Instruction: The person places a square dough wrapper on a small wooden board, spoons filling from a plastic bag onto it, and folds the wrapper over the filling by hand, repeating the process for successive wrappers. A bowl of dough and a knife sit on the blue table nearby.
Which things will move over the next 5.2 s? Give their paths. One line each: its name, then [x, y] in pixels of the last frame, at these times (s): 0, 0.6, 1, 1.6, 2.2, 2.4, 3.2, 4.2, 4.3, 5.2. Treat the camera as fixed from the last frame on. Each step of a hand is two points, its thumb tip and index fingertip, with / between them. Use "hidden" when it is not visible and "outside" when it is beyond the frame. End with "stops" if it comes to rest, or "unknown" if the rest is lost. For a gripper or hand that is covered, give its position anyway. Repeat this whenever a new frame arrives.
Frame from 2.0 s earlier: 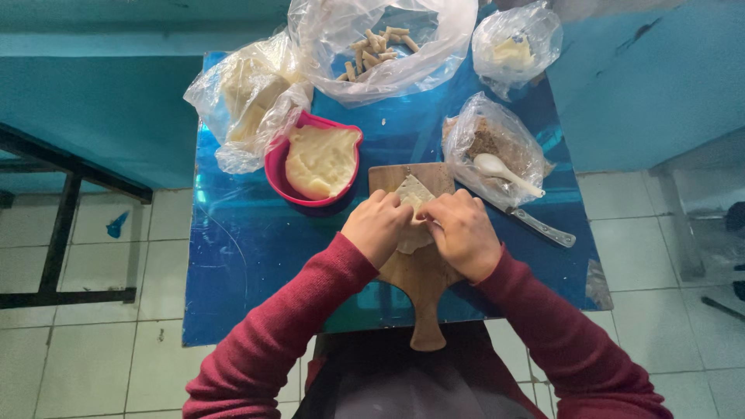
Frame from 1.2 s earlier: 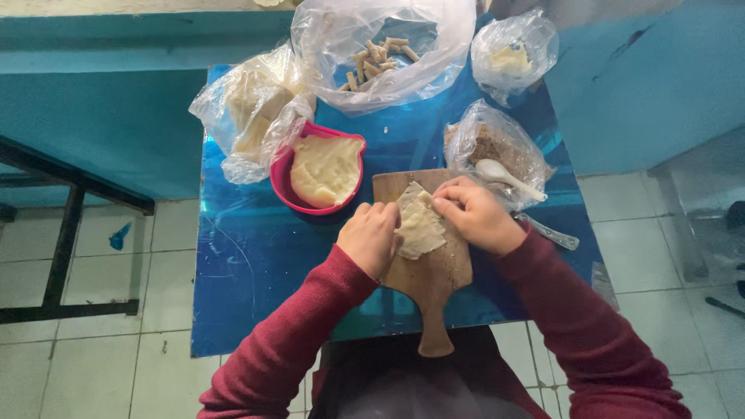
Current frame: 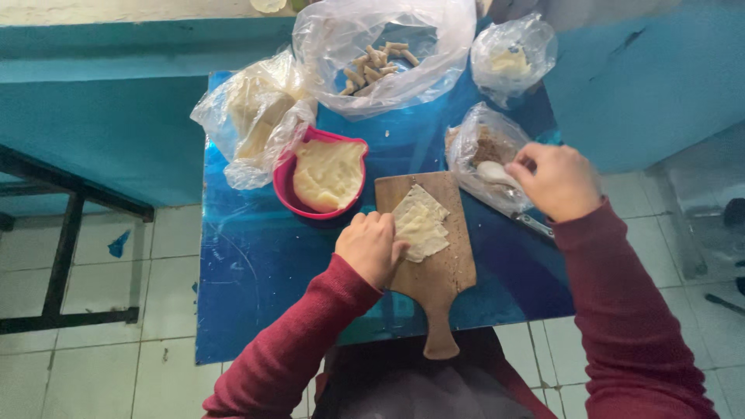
white plastic spoon: [501, 176] [508, 168] [504, 167] [507, 184] [458, 228] [457, 230] [521, 169] [512, 170] stops
left hand: [403, 246]/[388, 234] [415, 241]/[403, 226] [419, 240]/[402, 234] [419, 241]/[407, 234] [418, 235]/[407, 230] [419, 236]/[407, 230] [426, 231]/[420, 229] [423, 235]/[418, 232] [423, 235]/[418, 232] [423, 241]/[438, 232]
right hand: [501, 161]/[514, 159] [519, 165]/[520, 164] [513, 151]/[514, 152] [531, 184]/[528, 184] [485, 244]/[480, 226] [484, 245]/[477, 226] [529, 179]/[548, 165] [446, 237]/[454, 217] stops

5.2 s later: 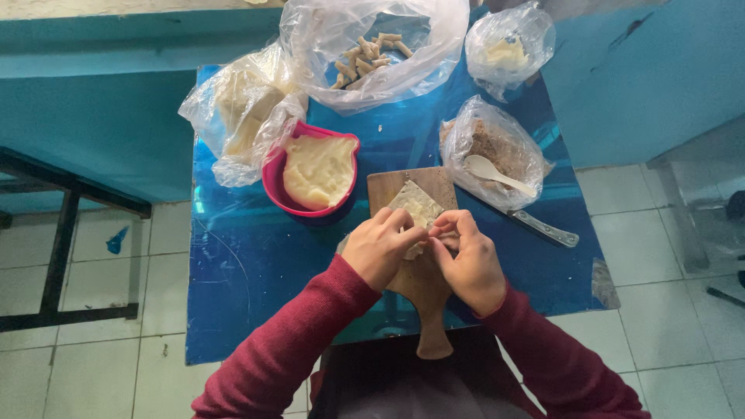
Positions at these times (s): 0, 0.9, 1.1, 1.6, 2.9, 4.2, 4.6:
left hand: [405, 247]/[420, 238] [407, 237]/[406, 236] [410, 233]/[404, 228] [396, 232]/[399, 219] [400, 234]/[402, 225] [398, 245]/[401, 238] [403, 243]/[413, 223]
right hand: [432, 240]/[439, 222] [425, 242]/[429, 236] [419, 234]/[429, 231] [421, 243]/[418, 235] [426, 234]/[415, 222] stops

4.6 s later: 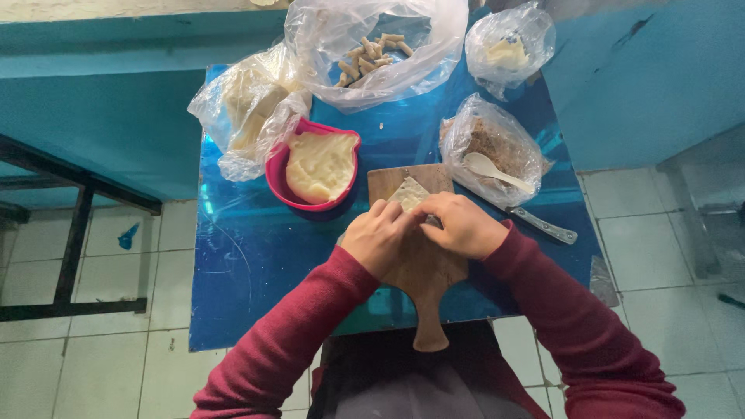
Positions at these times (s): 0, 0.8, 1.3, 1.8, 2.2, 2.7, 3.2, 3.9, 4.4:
small dough wrapper: [410, 203] [407, 211] [401, 210] [402, 216] [400, 217] [398, 221] [426, 225] [427, 259] [429, 255]
left hand: [400, 237]/[410, 218] [390, 229]/[390, 222] [389, 231]/[387, 219] [391, 229]/[386, 225] [388, 228]/[385, 224] [389, 228]/[384, 223] [390, 227]/[385, 224] [383, 230]/[387, 219] [415, 276]/[419, 262]
right hand: [419, 226]/[411, 215] [401, 229]/[414, 228] [401, 222]/[414, 226] [410, 227]/[414, 222] [408, 230]/[392, 220] [409, 237]/[404, 229] [429, 229]/[426, 221] [434, 269]/[432, 259] [429, 264]/[432, 242]

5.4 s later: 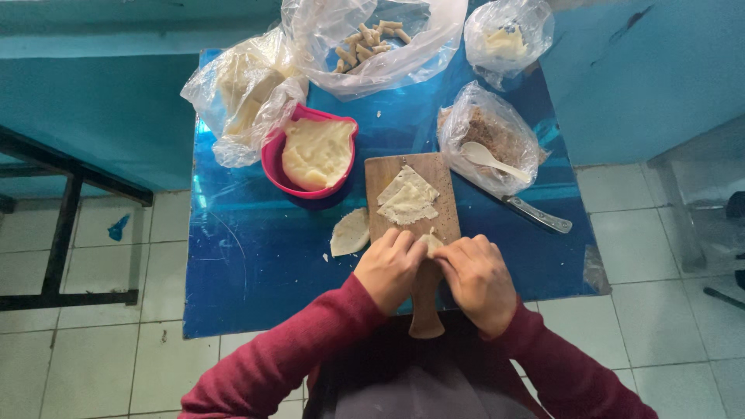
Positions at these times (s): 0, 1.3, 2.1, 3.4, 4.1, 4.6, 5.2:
small dough wrapper: [431, 244] [429, 243] [429, 238] [352, 80] hidden hidden hidden
left hand: [412, 266]/[417, 254] [411, 257]/[413, 249] [410, 250]/[413, 241] [339, 80]/[345, 83] [392, 211]/[377, 206] [391, 213]/[376, 207] [393, 212]/[385, 205]
right hand: [440, 263]/[437, 254] [438, 257]/[434, 248] [437, 243]/[436, 238] [431, 225]/[430, 202] [503, 169]/[515, 171] [509, 151]/[510, 151] [511, 147]/[512, 149]

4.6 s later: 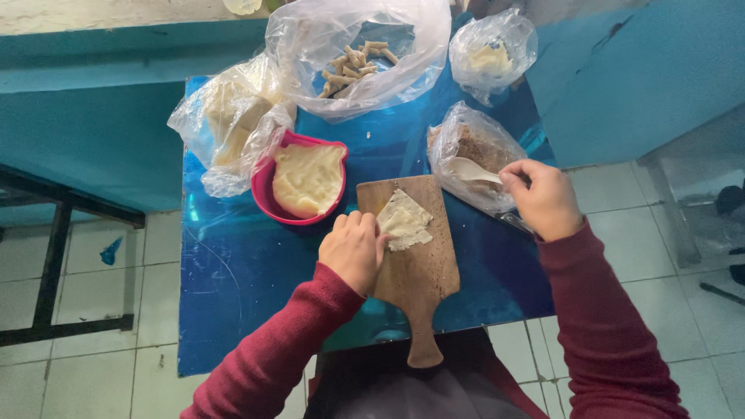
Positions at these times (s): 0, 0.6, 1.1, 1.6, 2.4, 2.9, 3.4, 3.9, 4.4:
white plastic spoon: [481, 173] [485, 169] [488, 169] [427, 226] [422, 226] [441, 219] [470, 179] stops
left hand: [388, 238]/[373, 233] [390, 237]/[381, 230] [390, 238]/[380, 228] [384, 235]/[377, 226] [385, 238]/[384, 219] [388, 237]/[388, 216] [388, 235]/[398, 208] [396, 238]/[398, 212] [395, 241]/[399, 235]
right hand: [503, 172]/[503, 171] [504, 168]/[505, 169] [512, 170]/[509, 172] [458, 229]/[459, 224] [453, 239]/[453, 234] [473, 226]/[472, 221] [476, 200]/[485, 194] [418, 237]/[425, 233] [416, 233]/[417, 221]

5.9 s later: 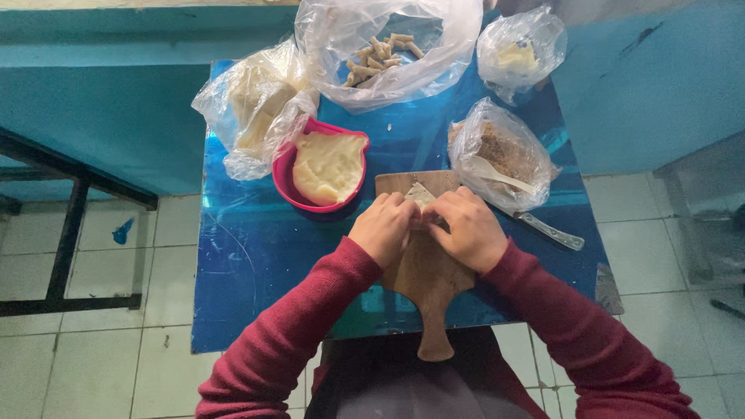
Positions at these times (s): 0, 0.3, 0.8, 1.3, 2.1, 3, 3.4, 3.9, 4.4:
small dough wrapper: [420, 201] [420, 202] [420, 203] [420, 203] [419, 198] [417, 194] [414, 195] [418, 187] [412, 130]
left hand: [407, 225]/[412, 218] [408, 223]/[412, 216] [409, 222]/[412, 217] [414, 221]/[412, 215] [404, 218]/[408, 210] [411, 205]/[410, 202] [408, 213]/[401, 197] [412, 215]/[394, 201] [415, 213]/[396, 200]
right hand: [431, 227]/[429, 217] [434, 225]/[429, 216] [432, 223]/[430, 216] [427, 214]/[428, 211] [430, 211]/[425, 207] [427, 206]/[424, 202] [424, 203]/[421, 199] [423, 188]/[422, 182] [402, 133]/[405, 115]

